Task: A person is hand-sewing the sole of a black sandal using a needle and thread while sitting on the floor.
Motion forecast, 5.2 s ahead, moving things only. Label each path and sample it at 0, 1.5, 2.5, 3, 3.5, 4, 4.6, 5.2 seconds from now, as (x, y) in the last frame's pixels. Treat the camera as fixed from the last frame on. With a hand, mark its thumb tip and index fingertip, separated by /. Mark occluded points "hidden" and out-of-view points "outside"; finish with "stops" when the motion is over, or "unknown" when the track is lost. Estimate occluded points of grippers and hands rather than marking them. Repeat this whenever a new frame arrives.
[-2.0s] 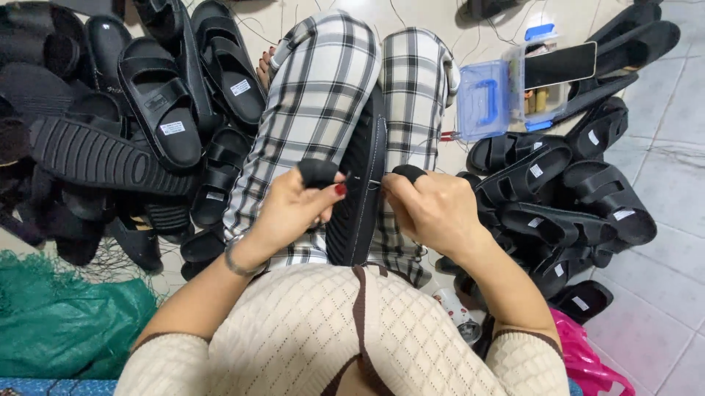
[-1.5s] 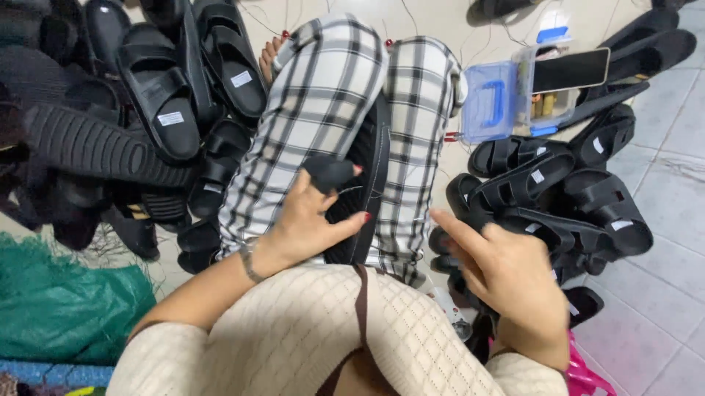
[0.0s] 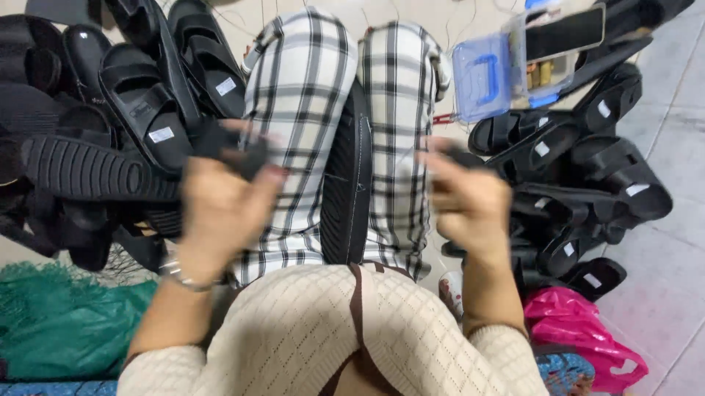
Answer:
sewing awl with hooked needle: (443, 189) (395, 177) (379, 186) (377, 196) (398, 197) (421, 197) (523, 177) (429, 160)
thin sewing thread: (350, 161) (338, 186) (324, 204) (344, 195) (363, 183) (351, 183) (338, 172) (361, 167)
left hand: (271, 173)/(255, 160) (337, 218)/(349, 125) (308, 227)/(309, 218) (358, 215)/(339, 194) (357, 210)/(337, 159) (341, 215)/(324, 155) (216, 152)/(200, 145) (328, 205)/(325, 174)
right hand: (436, 188)/(434, 157) (400, 189)/(370, 169) (393, 197)/(345, 161) (393, 203)/(366, 182) (468, 229)/(423, 199) (382, 212)/(387, 211) (492, 145)/(486, 146) (406, 164)/(399, 178)

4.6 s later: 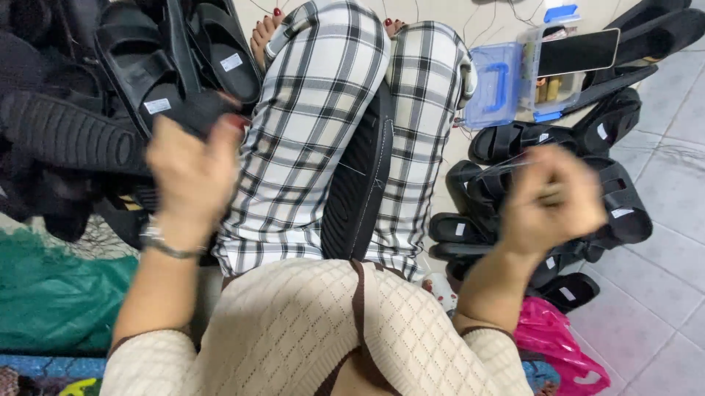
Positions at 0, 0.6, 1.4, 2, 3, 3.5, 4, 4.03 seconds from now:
black sandal with stitched sole: (359, 176) (359, 176) (375, 154) (370, 141) (370, 150) stops
sewing awl with hooked needle: (548, 198) (457, 172) (394, 120) hidden (412, 174) (402, 174) (393, 173) (394, 174)
thin sewing thread: (363, 174) (387, 171) (378, 165) (372, 161) (353, 173) (357, 169) stops
left hand: (238, 140)/(223, 131) (349, 205)/(349, 174) (377, 211)/(358, 150) (199, 134)/(195, 111) (358, 193)/(381, 114) (375, 193)/(383, 119) (373, 190)/(390, 120) (371, 192)/(389, 120)
right hand: (519, 163)/(514, 164) (434, 173)/(424, 186) (381, 108)/(401, 68) (486, 166)/(494, 136) (418, 191)/(390, 158) (416, 194)/(394, 159) (405, 188)/(391, 166) (404, 187)/(392, 165)

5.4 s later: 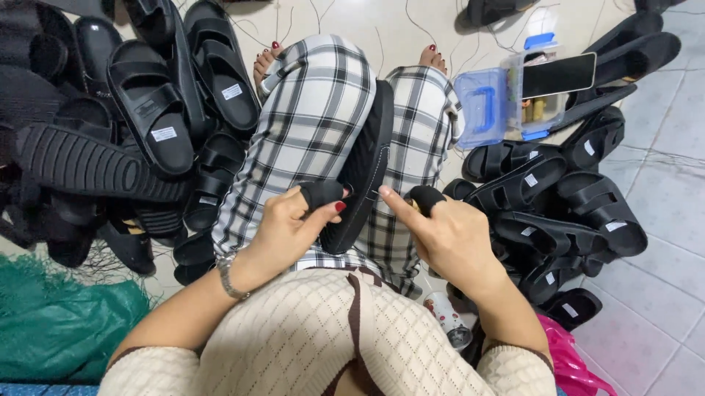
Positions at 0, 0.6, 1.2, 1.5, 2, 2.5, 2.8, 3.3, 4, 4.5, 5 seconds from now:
sewing awl with hooked needle: (403, 200) (402, 202) (381, 192) (389, 197) (420, 217) (453, 239) (386, 221) (421, 213) (412, 192) (418, 200) (416, 196)
thin sewing thread: (352, 192) (355, 196) (341, 183) (343, 184) (383, 207) (360, 196) (355, 192) (378, 188) (373, 186) (348, 193) (354, 192)
left hand: (342, 204)/(344, 205) (345, 210)/(347, 202) (342, 201)/(339, 184) (342, 200)/(341, 190) (338, 214)/(342, 187) (342, 208)/(339, 189) (319, 195)/(309, 189) (349, 219)/(326, 215) (351, 213)/(319, 236) (309, 180)/(293, 127) (356, 210)/(382, 129)
right hand: (415, 214)/(385, 193) (410, 213)/(377, 186) (399, 201)/(384, 187) (400, 200)/(357, 174) (454, 251)/(446, 209) (411, 250)/(408, 253) (409, 205)/(391, 188) (402, 205)/(406, 182) (388, 170)/(383, 181) (414, 212)/(396, 186) (420, 209)/(393, 181)

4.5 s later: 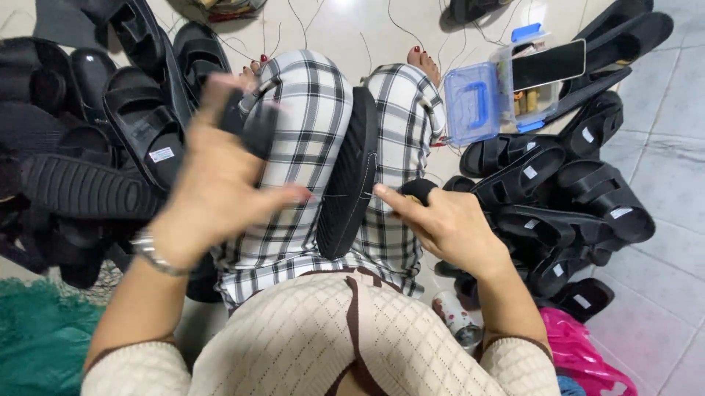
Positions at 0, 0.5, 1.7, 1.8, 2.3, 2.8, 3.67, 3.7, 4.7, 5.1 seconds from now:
sewing awl with hooked needle: (405, 198) (403, 193) (378, 189) (392, 200) (415, 217) (398, 218) (432, 191) (432, 187) (407, 188) (404, 190)
thin sewing thread: (336, 196) (342, 194) (354, 188) (361, 192) (366, 191) (356, 188) (371, 192) (372, 186) (346, 194) (345, 193)
left hand: (296, 185)/(277, 135) (347, 212)/(363, 131) (357, 210)/(347, 193) (366, 210)/(345, 191) (354, 217)/(340, 167) (338, 200)/(334, 177) (355, 194)/(327, 181) (355, 200)/(323, 191) (347, 213)/(365, 124) (357, 213)/(366, 131)
right hand: (403, 210)/(383, 186) (408, 207)/(378, 181) (392, 195)/(378, 185) (409, 214)/(385, 192) (384, 222)/(385, 219) (409, 214)/(392, 193) (402, 189)/(398, 198) (399, 184)/(395, 194) (410, 199)/(385, 178) (416, 210)/(382, 177)

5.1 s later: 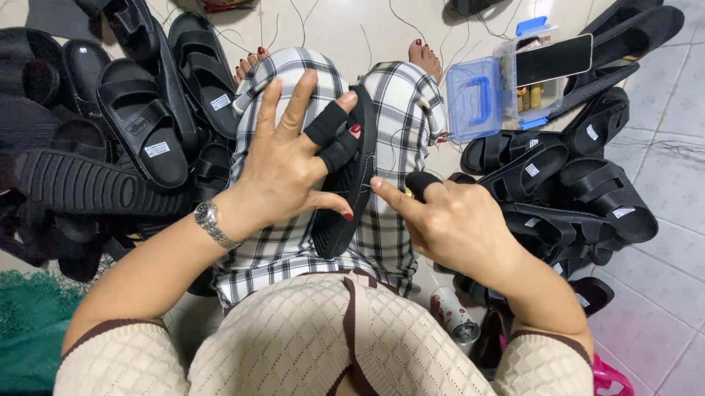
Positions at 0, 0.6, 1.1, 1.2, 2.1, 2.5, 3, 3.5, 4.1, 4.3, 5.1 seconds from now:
sewing awl with hooked needle: (401, 191) (378, 182) (395, 198) (397, 199) (413, 208) (407, 205) (425, 181) (414, 189) (410, 182) (401, 183) (379, 181)
thin sewing thread: (340, 194) (341, 202) (361, 192) (371, 191) (349, 178) (370, 188) (373, 180) (319, 183) (342, 187) (341, 187) (353, 181)
left hand: (352, 213)/(363, 129) (332, 226)/(332, 210) (370, 208)/(343, 191) (364, 205)/(348, 172) (283, 170)/(275, 157) (337, 213)/(313, 205) (350, 211)/(313, 221) (221, 133)/(182, 112) (346, 209)/(363, 128) (359, 208)/(365, 130) (351, 198)/(348, 179)
right hand: (413, 212)/(379, 178) (388, 190)/(386, 182) (424, 221)/(395, 193) (455, 245)/(422, 201) (411, 179)/(407, 175) (388, 196)/(389, 174) (393, 170)/(391, 179) (412, 201)/(391, 174) (417, 194)/(383, 168) (414, 202)/(381, 171) (392, 183)/(389, 181)

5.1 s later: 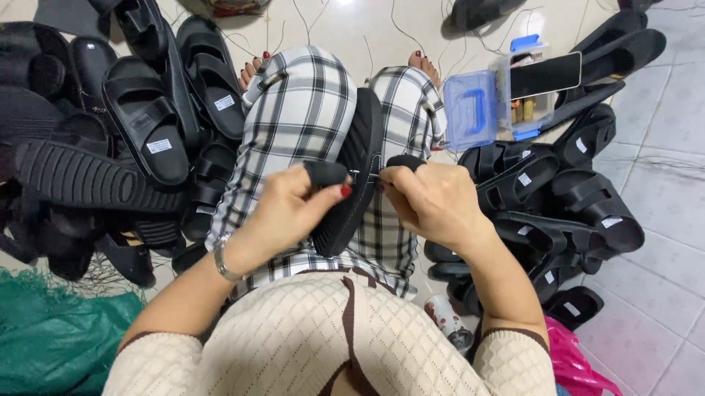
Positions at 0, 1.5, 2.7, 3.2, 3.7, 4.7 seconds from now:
sewing awl with hooked needle: (378, 176) (426, 203) (569, 188) (442, 175) (419, 169) (466, 179)
thin sewing thread: (352, 176) (362, 173) (356, 165) (375, 173) (375, 173) (347, 179)
left hand: (350, 192)/(348, 174) (346, 193)/(340, 154) (170, 119)/(136, 83) (349, 193)/(342, 178) (341, 217)/(309, 237) (199, 160)/(170, 161)
right hand: (389, 178)/(387, 175) (401, 187)/(404, 177) (548, 158)/(558, 143) (421, 169)/(414, 181) (390, 158)/(394, 159) (458, 191)/(454, 158)

